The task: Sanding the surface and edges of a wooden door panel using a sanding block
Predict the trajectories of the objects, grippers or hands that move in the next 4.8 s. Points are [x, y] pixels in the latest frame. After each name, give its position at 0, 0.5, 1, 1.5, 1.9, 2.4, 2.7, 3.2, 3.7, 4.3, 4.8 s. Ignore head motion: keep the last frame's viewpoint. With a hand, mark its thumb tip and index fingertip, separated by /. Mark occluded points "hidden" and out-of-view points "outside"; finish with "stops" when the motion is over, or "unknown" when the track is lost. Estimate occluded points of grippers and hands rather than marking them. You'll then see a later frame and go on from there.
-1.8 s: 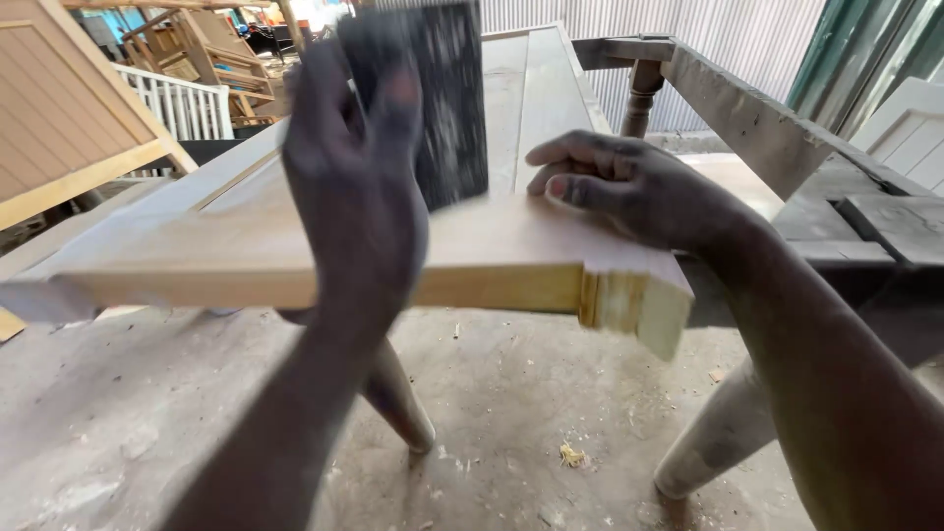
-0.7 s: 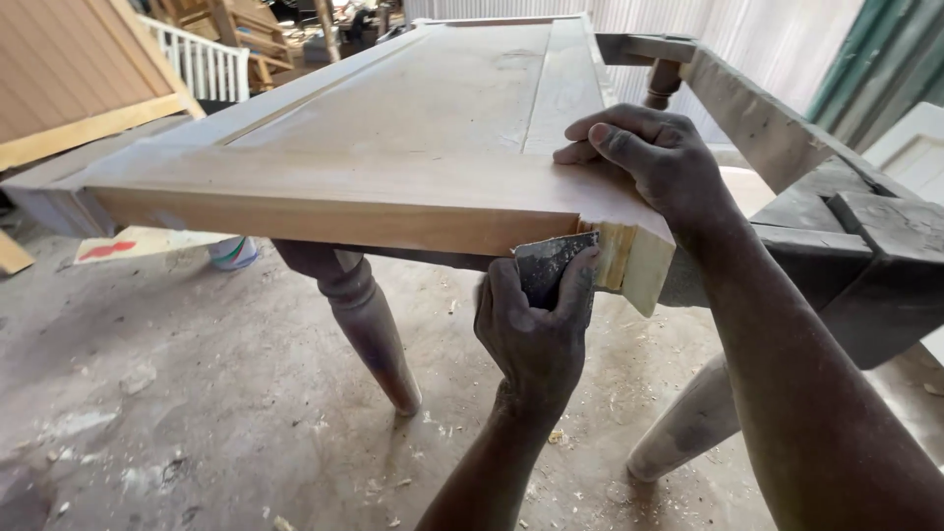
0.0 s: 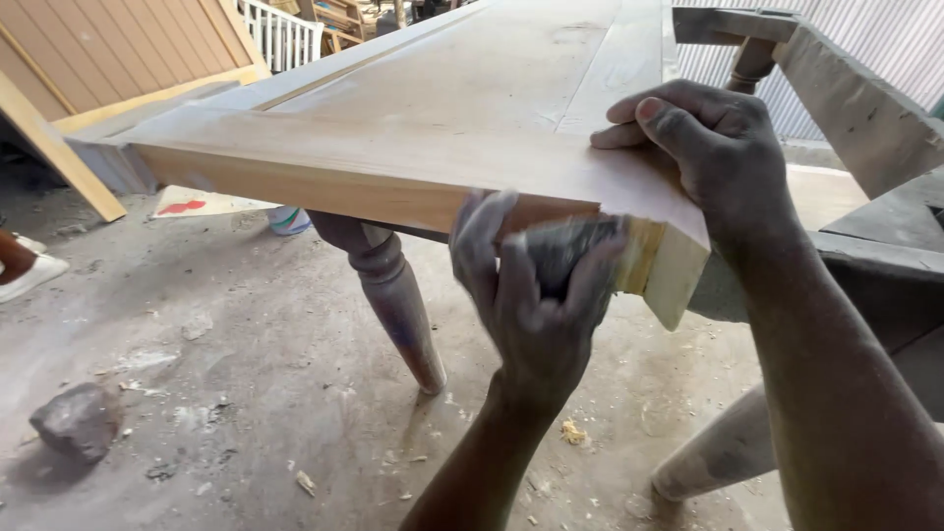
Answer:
dark piece of sandpaper: [563, 251] [568, 260] [579, 210] [569, 217] [574, 223] [566, 268] [569, 266] [563, 255] [570, 271] [570, 284] [561, 345]
left hand: [618, 242]/[540, 237] [617, 245]/[551, 242] [633, 198]/[552, 216] [625, 194]/[549, 203] [630, 211]/[555, 213] [611, 254]/[550, 275] [620, 251]/[556, 280] [601, 258]/[526, 229] [612, 256]/[578, 284] [610, 253]/[614, 259] [599, 339]/[559, 370]
right hand: [643, 115]/[610, 118] [649, 112]/[615, 116] [652, 114]/[622, 118] [645, 104]/[616, 112] [647, 103]/[615, 113] stops

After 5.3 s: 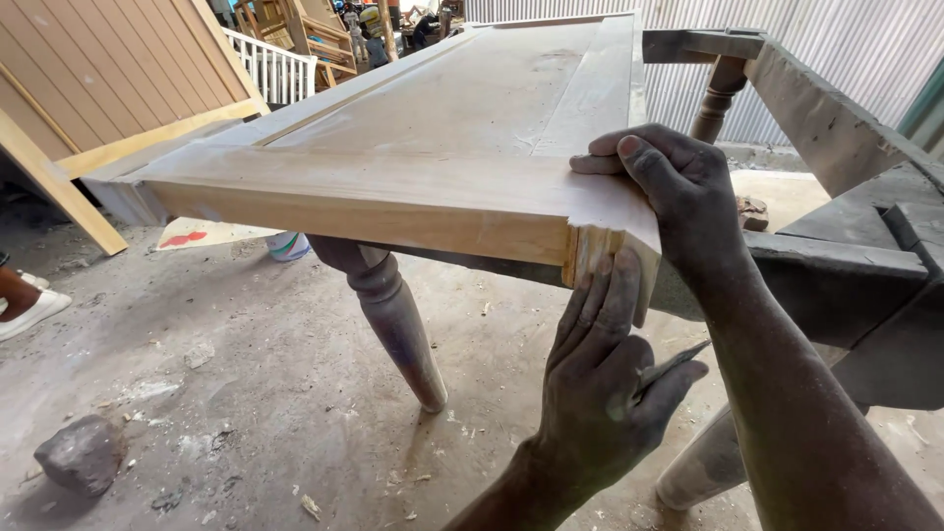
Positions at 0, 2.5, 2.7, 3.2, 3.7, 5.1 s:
dark piece of sandpaper: [667, 369] [215, 434] [198, 356] [157, 271] [182, 229] [187, 212]
left hand: [704, 357]/[643, 378] [196, 413]/[231, 412] [200, 366]/[221, 360] [173, 282]/[160, 259] [220, 235]/[170, 221] [221, 236]/[183, 201]
right hand: [621, 144]/[594, 147] [213, 413]/[235, 382] [166, 390]/[214, 328] [197, 240]/[204, 199] [219, 175]/[235, 171] [216, 204]/[262, 160]

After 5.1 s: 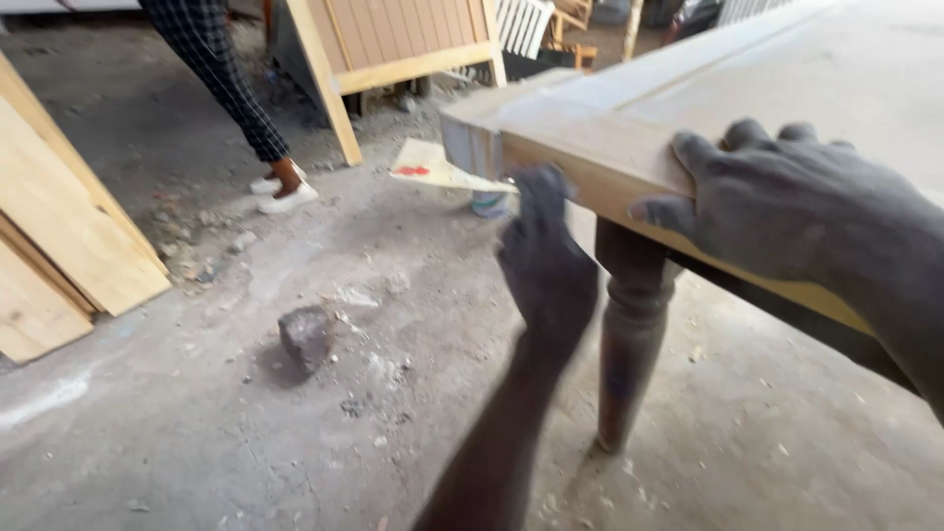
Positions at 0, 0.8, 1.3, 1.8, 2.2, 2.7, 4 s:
dark piece of sandpaper: [546, 189] [564, 202] [514, 166] [567, 202] [536, 172] [540, 182] [567, 181]
left hand: [568, 227]/[549, 175] [572, 232]/[549, 175] [529, 205]/[509, 159] [579, 230]/[550, 178] [548, 199]/[518, 157] [609, 200]/[534, 176] [622, 196]/[547, 170]

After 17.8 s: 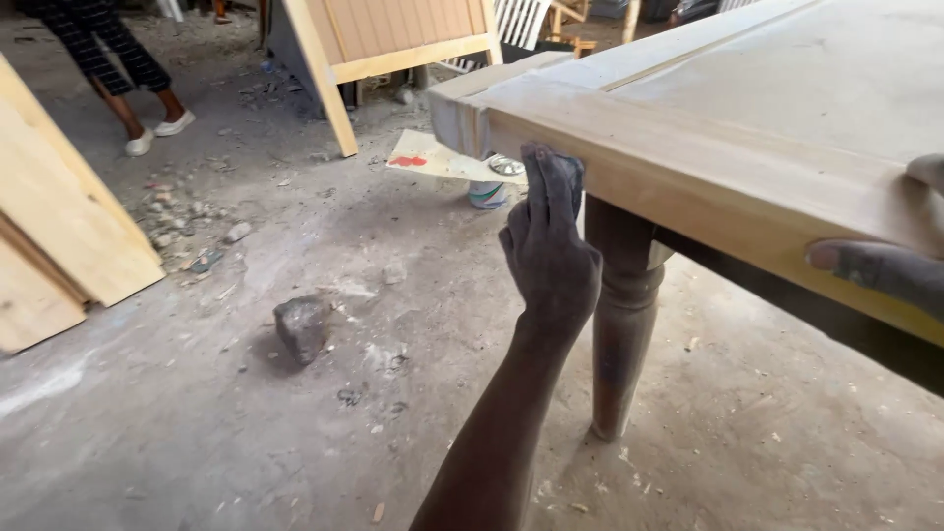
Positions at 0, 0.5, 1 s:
dark piece of sandpaper: [559, 174] [633, 197] [564, 160]
left hand: [560, 210]/[547, 151] [662, 259]/[620, 169] [563, 204]/[560, 139]

